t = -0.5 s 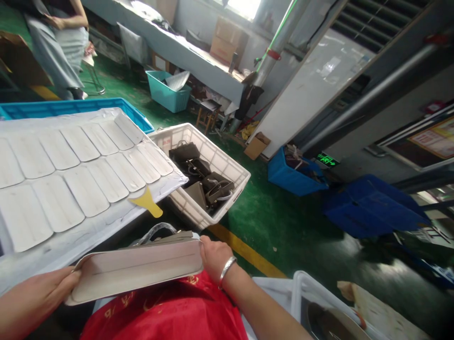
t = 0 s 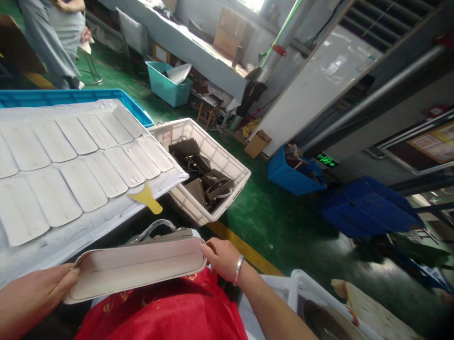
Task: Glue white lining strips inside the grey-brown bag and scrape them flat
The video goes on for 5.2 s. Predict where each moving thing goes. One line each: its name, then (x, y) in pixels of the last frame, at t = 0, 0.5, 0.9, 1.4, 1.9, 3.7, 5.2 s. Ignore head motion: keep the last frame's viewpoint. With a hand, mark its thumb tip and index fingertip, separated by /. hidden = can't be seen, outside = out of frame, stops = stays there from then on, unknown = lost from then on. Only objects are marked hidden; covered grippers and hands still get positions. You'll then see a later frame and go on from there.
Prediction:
grey-brown handbag with white lining strip: (138, 263) (146, 260) (150, 257) (154, 255) (153, 255) (149, 266) (130, 262)

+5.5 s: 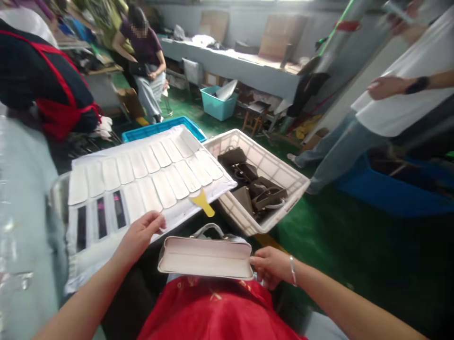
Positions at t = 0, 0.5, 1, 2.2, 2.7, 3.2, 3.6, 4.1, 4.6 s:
grey-brown handbag with white lining strip: (206, 255) (204, 255) (202, 256) (208, 264) (203, 259) (200, 259) (198, 259) (199, 261) (196, 257)
left hand: (171, 225)/(171, 231) (168, 247)/(164, 252) (181, 241)/(189, 224) (221, 250)/(235, 250) (216, 255)/(232, 249) (198, 246)/(210, 246) (194, 243)/(203, 246) (188, 247)/(199, 249) (176, 240)/(185, 242)
right hand: (246, 258)/(252, 266) (245, 258)/(249, 265) (248, 257)/(252, 253) (243, 252)/(242, 256) (233, 250)/(234, 245) (220, 247)/(213, 243) (209, 245)/(204, 242) (200, 243)/(196, 242) (195, 241)/(190, 240)

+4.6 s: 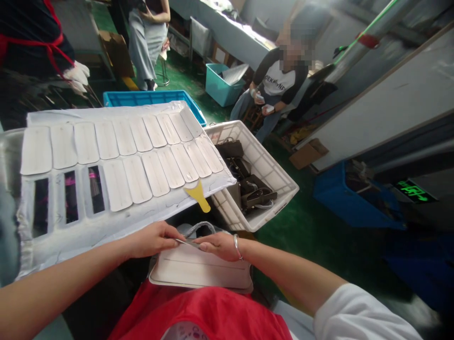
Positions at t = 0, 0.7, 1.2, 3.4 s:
left hand: (178, 244)/(187, 245) (173, 254)/(187, 249) (167, 259)/(183, 250) (230, 282)/(224, 285)
right hand: (200, 246)/(192, 242) (183, 247)/(175, 244) (177, 249)/(170, 246) (242, 279)/(234, 299)

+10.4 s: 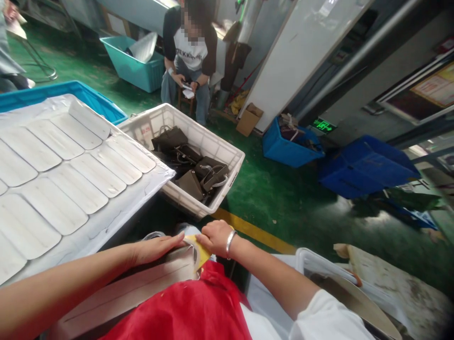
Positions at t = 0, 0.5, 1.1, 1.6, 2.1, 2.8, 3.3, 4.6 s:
grey-brown handbag with white lining strip: (131, 287) (130, 290) (128, 292) (129, 294) (132, 297) (133, 302) (143, 299) (122, 301)
yellow plastic scraper: (200, 249) (196, 244) (204, 236) (203, 237) (204, 238) (211, 239) (218, 254) (205, 287)
left hand: (187, 232)/(193, 256) (176, 222)/(185, 244) (184, 241)/(186, 252) (184, 246)/(192, 248) (186, 251)/(192, 257) (192, 255)/(194, 259) (196, 263)/(192, 247) (187, 278)/(189, 248)
right hand: (195, 237)/(205, 240) (185, 229)/(195, 232) (175, 234)/(187, 236) (172, 241)/(186, 239) (172, 247)/(187, 243) (183, 244)/(194, 248) (198, 249)/(206, 250) (202, 289)/(203, 286)

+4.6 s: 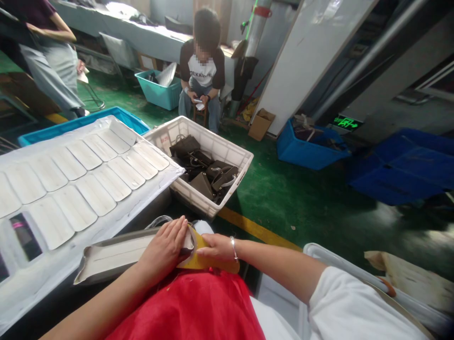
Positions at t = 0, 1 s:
left hand: (186, 248)/(189, 224) (185, 264)/(187, 223)
right hand: (196, 255)/(199, 255) (189, 250)/(187, 250)

